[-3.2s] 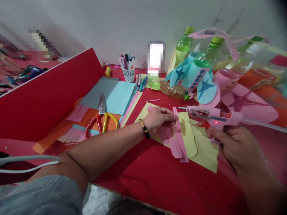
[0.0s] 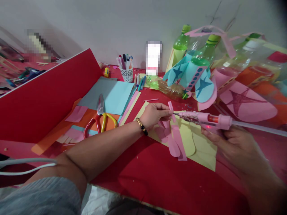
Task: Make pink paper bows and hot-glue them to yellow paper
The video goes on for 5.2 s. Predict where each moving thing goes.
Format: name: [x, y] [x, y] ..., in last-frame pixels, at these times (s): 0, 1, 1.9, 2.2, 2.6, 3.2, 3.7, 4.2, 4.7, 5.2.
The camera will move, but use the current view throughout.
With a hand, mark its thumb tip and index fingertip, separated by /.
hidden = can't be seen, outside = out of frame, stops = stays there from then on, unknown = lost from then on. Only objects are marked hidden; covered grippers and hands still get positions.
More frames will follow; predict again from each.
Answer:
thin folded pink paper strip: [173, 113] [169, 107] [174, 115] [174, 114] [174, 115] [175, 117] [179, 121] [183, 124] stops
pink hot glue gun: [209, 121] [208, 121] [222, 116] [224, 114] [221, 117] [218, 121] [220, 118] stops
left hand: [175, 111]/[170, 113] [173, 106]/[167, 108] [177, 113]/[171, 114] [176, 114]/[171, 114] [178, 114]/[171, 115] [179, 116]/[172, 116] [185, 120]/[177, 122] [187, 122]/[180, 124] stops
right hand: [203, 134]/[201, 130] [204, 134]/[200, 129] [212, 126]/[214, 131] [217, 121]/[223, 125] unknown

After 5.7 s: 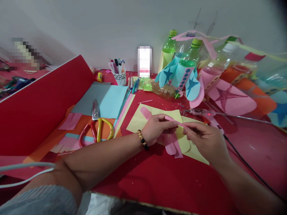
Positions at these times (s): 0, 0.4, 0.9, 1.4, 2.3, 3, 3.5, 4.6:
thin folded pink paper strip: [175, 122] [176, 122] [176, 122] [177, 123] [178, 125] stops
left hand: [180, 123]/[175, 124] [180, 123]/[175, 124] [180, 124]/[175, 124] [181, 126]/[177, 124] [182, 128]/[178, 126] [182, 128]/[177, 126] [181, 129]/[177, 127] [181, 131]/[178, 127]

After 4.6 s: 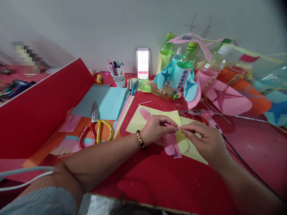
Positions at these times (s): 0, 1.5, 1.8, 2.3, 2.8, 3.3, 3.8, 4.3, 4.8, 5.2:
left hand: [179, 131]/[176, 128] [179, 129]/[178, 122] [179, 130]/[178, 122] [179, 129]/[177, 115] [178, 129]/[175, 111] [178, 127]/[175, 126] [180, 130]/[179, 129] [180, 129]/[180, 127] [175, 119]/[175, 117] [176, 123]/[173, 126]
right hand: [185, 131]/[180, 130] [182, 131]/[180, 132] [184, 131]/[181, 133] [184, 130]/[181, 131] [185, 130]/[183, 131] [187, 129]/[187, 131] [184, 131]/[184, 134] [184, 131]/[183, 133] [184, 129]/[185, 131] [182, 129]/[180, 128]

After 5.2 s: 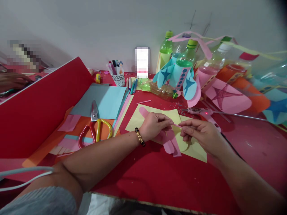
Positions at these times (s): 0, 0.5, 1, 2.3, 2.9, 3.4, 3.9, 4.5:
thin folded pink paper strip: [176, 125] [176, 129] [177, 130] [174, 112] [143, 102] stops
left hand: [176, 122]/[173, 125] [177, 130]/[176, 130] [177, 130]/[177, 131] [165, 112]/[168, 111] [138, 98]/[140, 96] [136, 100]/[138, 99] [138, 100]/[139, 103] [161, 111]/[163, 114]
right hand: [182, 127]/[180, 126] [179, 130]/[178, 133] [180, 130]/[179, 134] [188, 121]/[186, 120] [186, 122]/[184, 123] [185, 122]/[184, 123] [182, 125]/[184, 126] [181, 129]/[184, 124]

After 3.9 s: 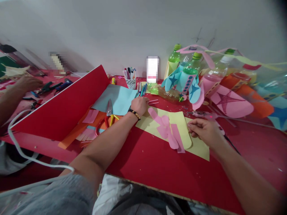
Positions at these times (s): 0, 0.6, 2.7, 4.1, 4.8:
rounded yellow paper cutout: [183, 130] [183, 130] [190, 120] [200, 116] [200, 116]
large yellow paper sheet: [192, 140] [192, 140] [192, 140] [176, 124] [170, 115]
wide pink paper strip: [178, 139] [178, 139] [178, 139] [182, 152] [176, 135]
rounded pink paper cutouts: [165, 128] [165, 128] [165, 128] [156, 118] [147, 110]
rounded yellow paper cutout: hidden hidden [172, 119] [170, 117] [159, 106]
left hand: [148, 102]/[148, 104] [168, 111]/[169, 114] [164, 113]/[163, 115] [181, 156]/[190, 142] [174, 132]/[178, 120]
right hand: [187, 125]/[189, 127] [186, 128]/[188, 124] [197, 120]/[200, 112] [206, 117]/[211, 105] [207, 116]/[212, 105]

